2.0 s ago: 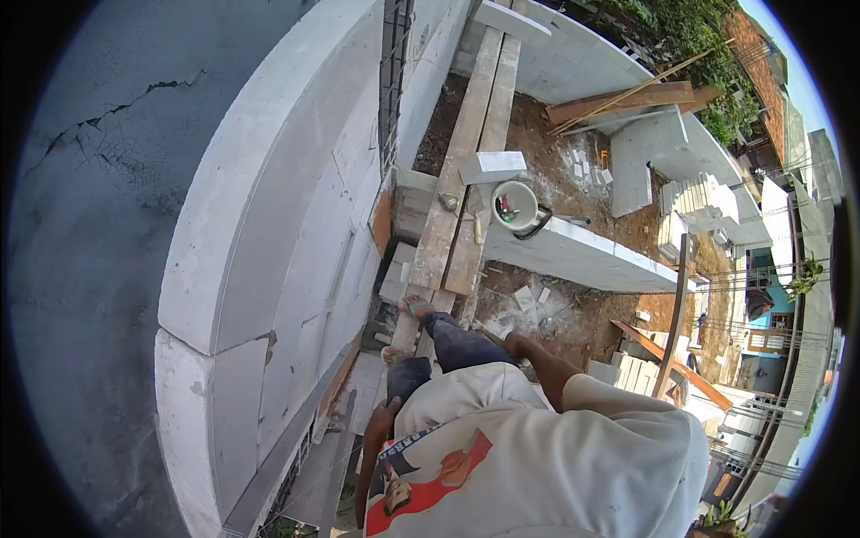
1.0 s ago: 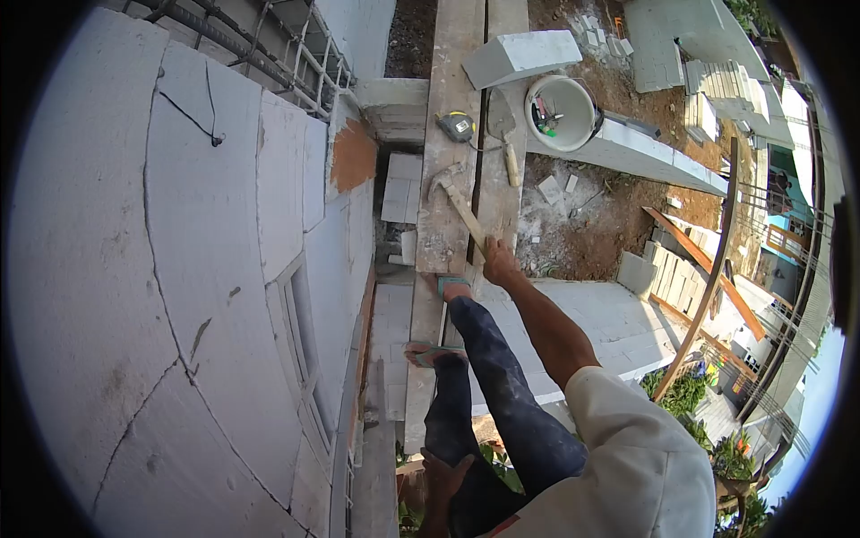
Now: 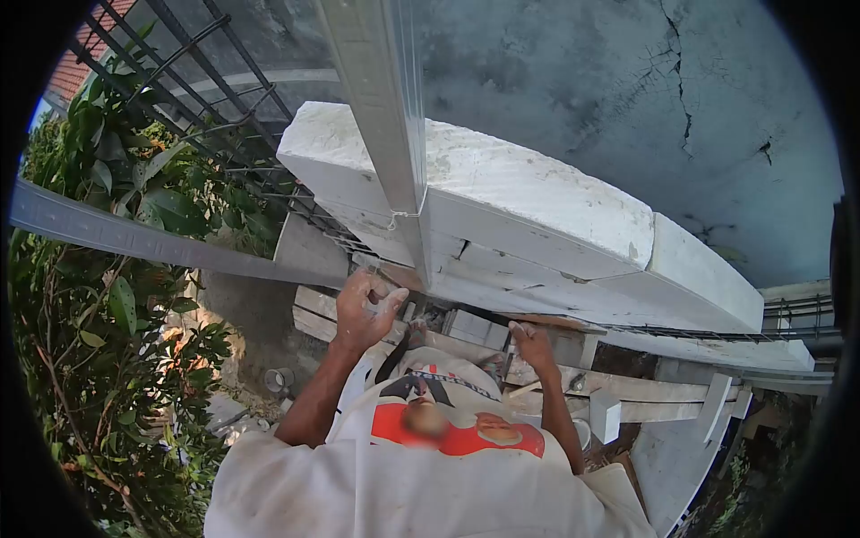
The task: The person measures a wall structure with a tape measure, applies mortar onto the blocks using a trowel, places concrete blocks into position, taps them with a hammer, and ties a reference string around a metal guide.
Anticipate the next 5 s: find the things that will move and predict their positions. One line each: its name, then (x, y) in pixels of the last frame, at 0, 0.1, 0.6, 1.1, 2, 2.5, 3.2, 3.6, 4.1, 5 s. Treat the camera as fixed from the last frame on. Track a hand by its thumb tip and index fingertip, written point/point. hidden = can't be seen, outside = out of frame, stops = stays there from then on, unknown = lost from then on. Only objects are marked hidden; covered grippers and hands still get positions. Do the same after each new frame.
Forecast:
thin white string: (404, 215) (404, 215) (392, 246) (380, 250) (427, 280) (379, 306) (578, 19) (651, 136) (797, 288) hidden
left hand: (401, 295)/(390, 290) (393, 250)/(379, 249) (370, 300)/(373, 293) (375, 220)/(397, 227) (415, 378)/(421, 371) (341, 204)/(372, 198) unknown
right hand: (513, 326)/(514, 339) (483, 305)/(485, 316) (380, 253)/(375, 244) (368, 330)/(357, 312) (453, 269)/(426, 250) (424, 365)/(404, 336) (474, 344)/(471, 306) (769, 337)/(754, 285) (807, 411)/(816, 388) (406, 160)/(461, 5)

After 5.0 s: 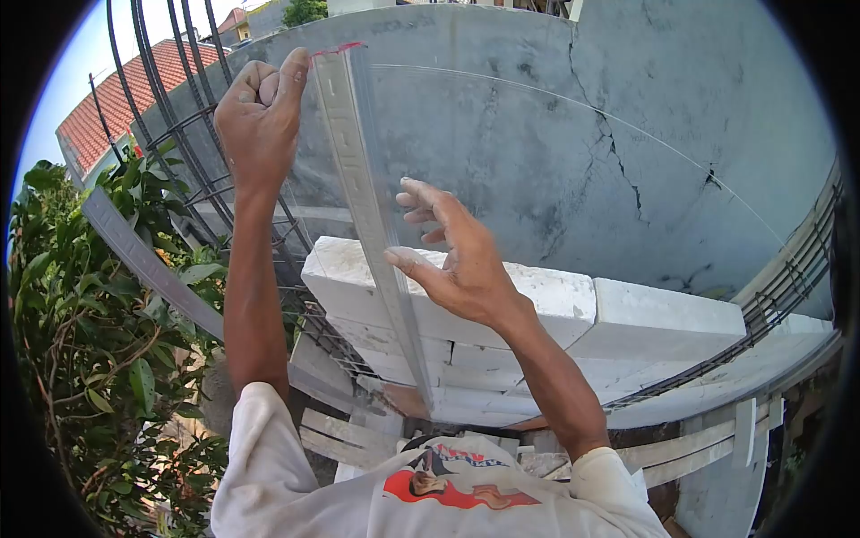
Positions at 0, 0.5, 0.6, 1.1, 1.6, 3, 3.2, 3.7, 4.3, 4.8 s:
thin white string: (450, 71) (435, 69) (436, 70) (440, 73) (438, 70) (411, 66) (439, 109) (351, 73) (395, 62) (376, 68)
left hand: (302, 57)/(279, 106) (284, 63)/(262, 113) (279, 63)/(256, 114) (357, 90)/(341, 136) (395, 104)/(396, 103) (353, 68)/(370, 62) (356, 66)/(369, 65) (354, 82)/(376, 72) (351, 78)/(374, 66) (348, 85)/(376, 83)
right hand: (395, 259)/(412, 184) (365, 222)/(386, 171) (365, 223)/(384, 170) (369, 224)/(389, 174) (434, 130)/(421, 102) (480, 21)/(419, 28) (414, 5)/(389, 25) (237, 75)/(261, 87) (411, 38)/(434, 44) (337, 40)/(364, 21)

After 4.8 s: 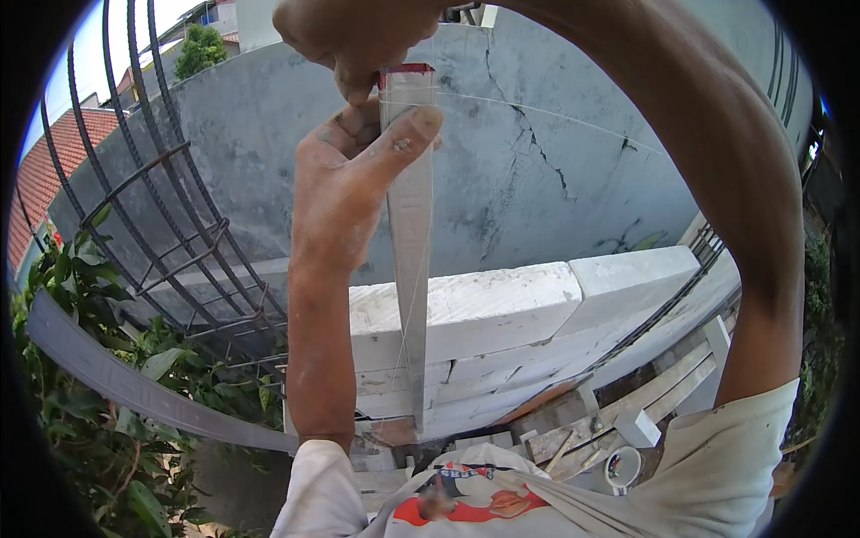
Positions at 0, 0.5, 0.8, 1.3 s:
thin white string: (446, 94) (462, 128) (425, 106) (432, 168)
left hand: (431, 113)/(421, 111) (359, 151)/(348, 109) (384, 128)/(386, 88) (320, 127)/(311, 134)
right hand: (401, 57)/(429, 39) (534, 172)/(525, 171) (441, 117)/(433, 129) (490, 233)/(479, 249)

